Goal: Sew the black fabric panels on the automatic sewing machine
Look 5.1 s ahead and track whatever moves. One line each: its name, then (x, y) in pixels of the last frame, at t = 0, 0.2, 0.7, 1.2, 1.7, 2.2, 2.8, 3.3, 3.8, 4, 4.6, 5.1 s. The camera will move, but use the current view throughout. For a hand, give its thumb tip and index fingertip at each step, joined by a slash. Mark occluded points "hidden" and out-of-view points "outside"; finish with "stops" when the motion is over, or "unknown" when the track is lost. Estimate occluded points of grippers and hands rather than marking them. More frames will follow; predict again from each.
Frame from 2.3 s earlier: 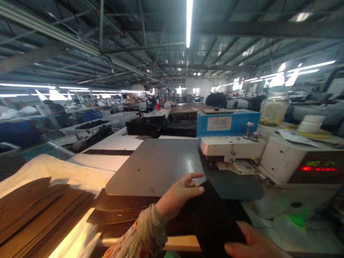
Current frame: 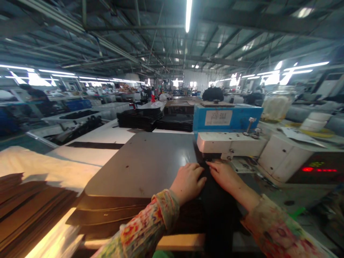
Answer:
black fabric panel: (219, 214) (219, 211) (219, 211) (219, 210) (219, 208) (218, 205) (217, 200) (216, 194) (214, 188) (212, 183) (209, 175) (204, 165)

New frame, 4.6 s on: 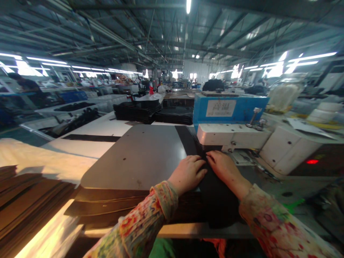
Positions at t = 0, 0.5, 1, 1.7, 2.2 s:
black fabric panel: (209, 168) (203, 158) (195, 148) (190, 141) (187, 137)
left hand: (208, 171)/(207, 164) (208, 171)/(207, 165) (209, 173)/(208, 163) (198, 161)/(204, 160) (193, 151)/(196, 152)

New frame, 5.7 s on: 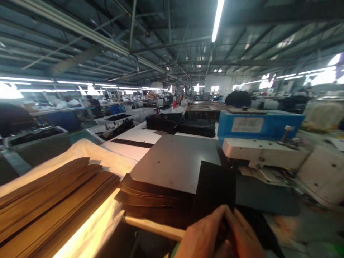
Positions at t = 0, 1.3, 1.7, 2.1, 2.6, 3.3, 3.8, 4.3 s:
black fabric panel: (216, 193) (241, 215) (242, 216) (247, 220) (246, 218) (246, 217) (246, 216) (246, 213)
left hand: (226, 251)/(228, 214) (230, 169)/(231, 174) (228, 170)/(232, 174) (228, 171)/(229, 173) (232, 179)/(232, 174) stops
right hand: (229, 220)/(223, 205) (239, 180)/(231, 169) (243, 186)/(229, 172) (241, 182)/(230, 173) (238, 172)/(231, 171) (236, 170)/(230, 166) stops

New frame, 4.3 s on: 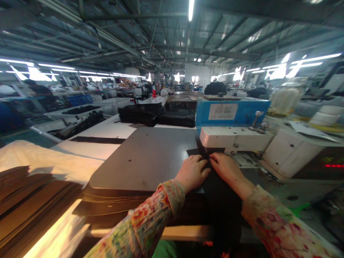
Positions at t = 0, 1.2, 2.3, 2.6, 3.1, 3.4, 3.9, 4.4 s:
black fabric panel: (221, 201) (219, 195) (217, 184) (216, 181) (214, 176) (211, 170) (204, 156) (195, 146)

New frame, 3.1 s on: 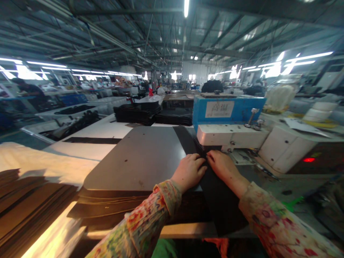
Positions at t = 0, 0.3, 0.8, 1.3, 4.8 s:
black fabric panel: (211, 173) (209, 168) (201, 154) (192, 145) hidden
left hand: (207, 167)/(207, 163) (207, 168)/(207, 163) (207, 167)/(207, 163) (206, 167)/(207, 161) outside

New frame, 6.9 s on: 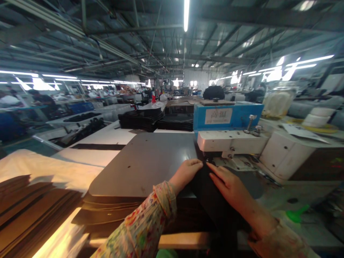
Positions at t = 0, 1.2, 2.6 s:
left hand: (204, 165)/(204, 170) (206, 171)/(206, 168) (210, 174)/(208, 167)
right hand: (213, 175)/(206, 164) (213, 165)/(206, 163) (210, 163)/(207, 162)

